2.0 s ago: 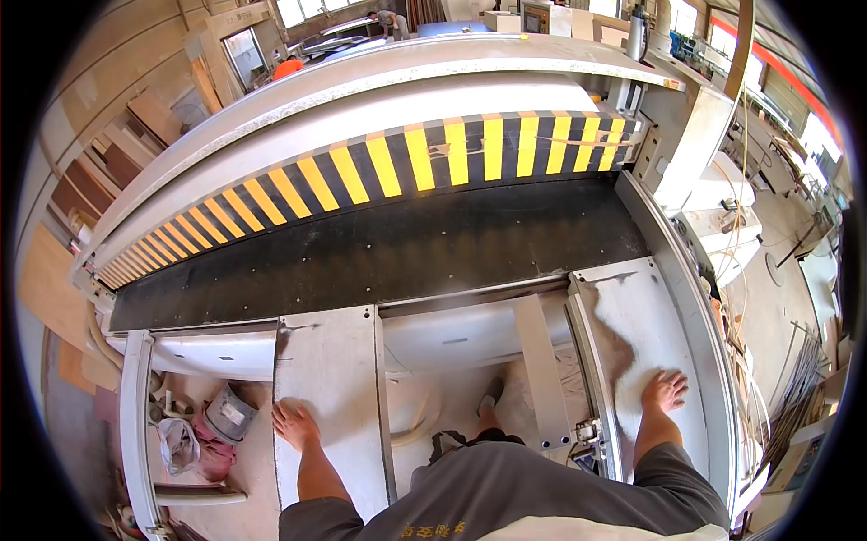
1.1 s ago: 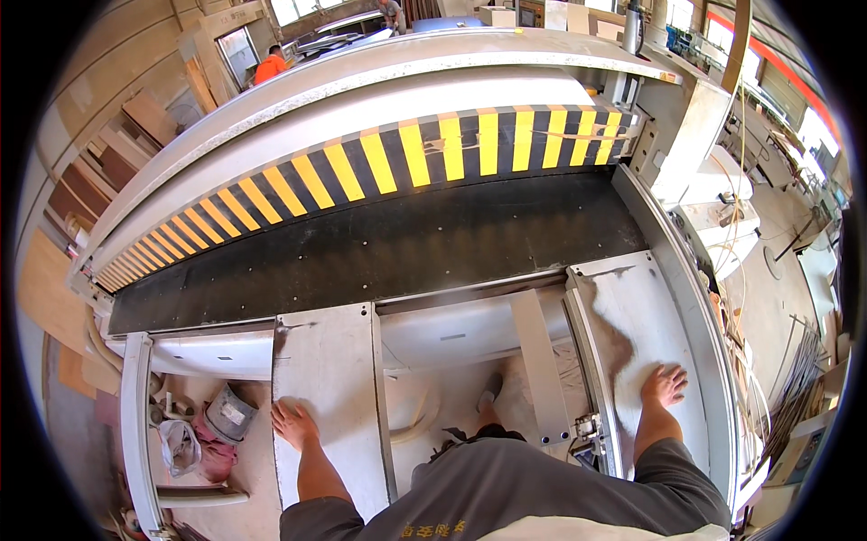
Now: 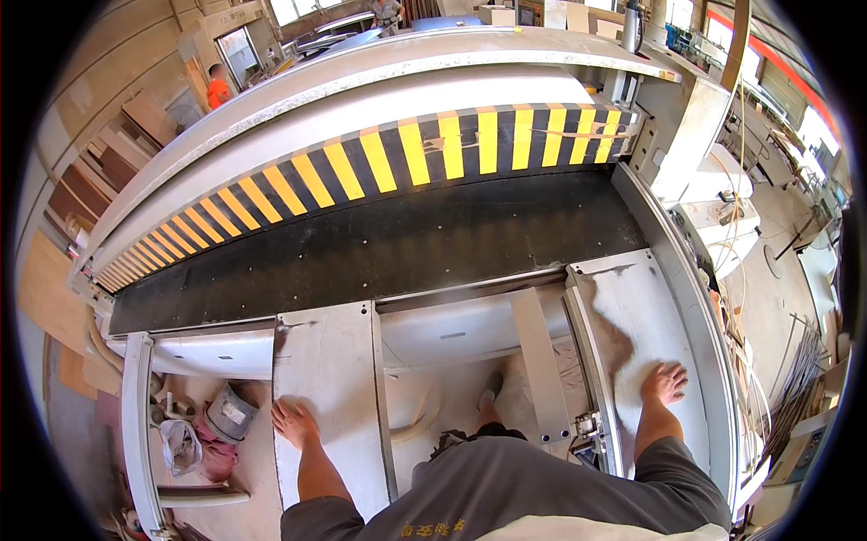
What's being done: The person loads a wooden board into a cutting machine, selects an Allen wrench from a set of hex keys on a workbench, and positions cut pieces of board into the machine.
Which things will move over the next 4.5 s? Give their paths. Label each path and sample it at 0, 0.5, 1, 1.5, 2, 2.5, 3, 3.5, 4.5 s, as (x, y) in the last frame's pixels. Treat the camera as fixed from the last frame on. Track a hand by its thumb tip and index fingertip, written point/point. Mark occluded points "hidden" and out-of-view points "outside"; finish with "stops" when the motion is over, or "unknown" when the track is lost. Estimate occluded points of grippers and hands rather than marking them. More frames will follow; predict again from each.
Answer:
left hand: (297, 404)/(278, 399) (297, 402)/(278, 398) (296, 406)/(278, 400) (296, 400)/(279, 396) (340, 368)/(325, 360) (366, 361)/(355, 351) (377, 373)/(369, 364) (385, 435)/(383, 431) (477, 389)/(479, 388)

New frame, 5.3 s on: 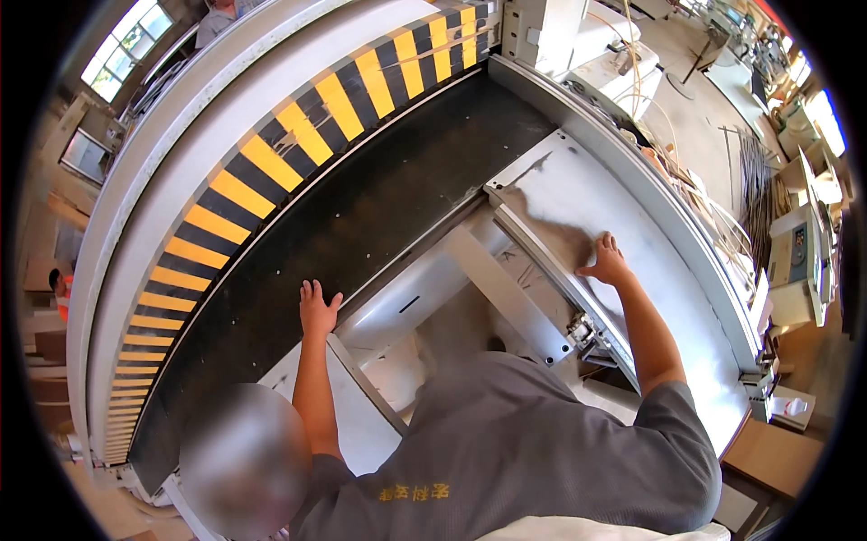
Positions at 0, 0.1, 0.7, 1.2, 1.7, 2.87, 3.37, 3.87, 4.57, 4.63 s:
left hand: (339, 294)/(315, 279) (340, 295)/(315, 278) (425, 408)/(400, 395) (522, 462)/(507, 451) (553, 500)/(546, 489) outside outside outside outside outside
right hand: (581, 273)/(602, 237) (583, 275)/(603, 236) (574, 265)/(593, 229) (591, 392)/(589, 388) (626, 440)/(627, 435) outside outside outside (463, 507)/(466, 505) (465, 510)/(468, 507)

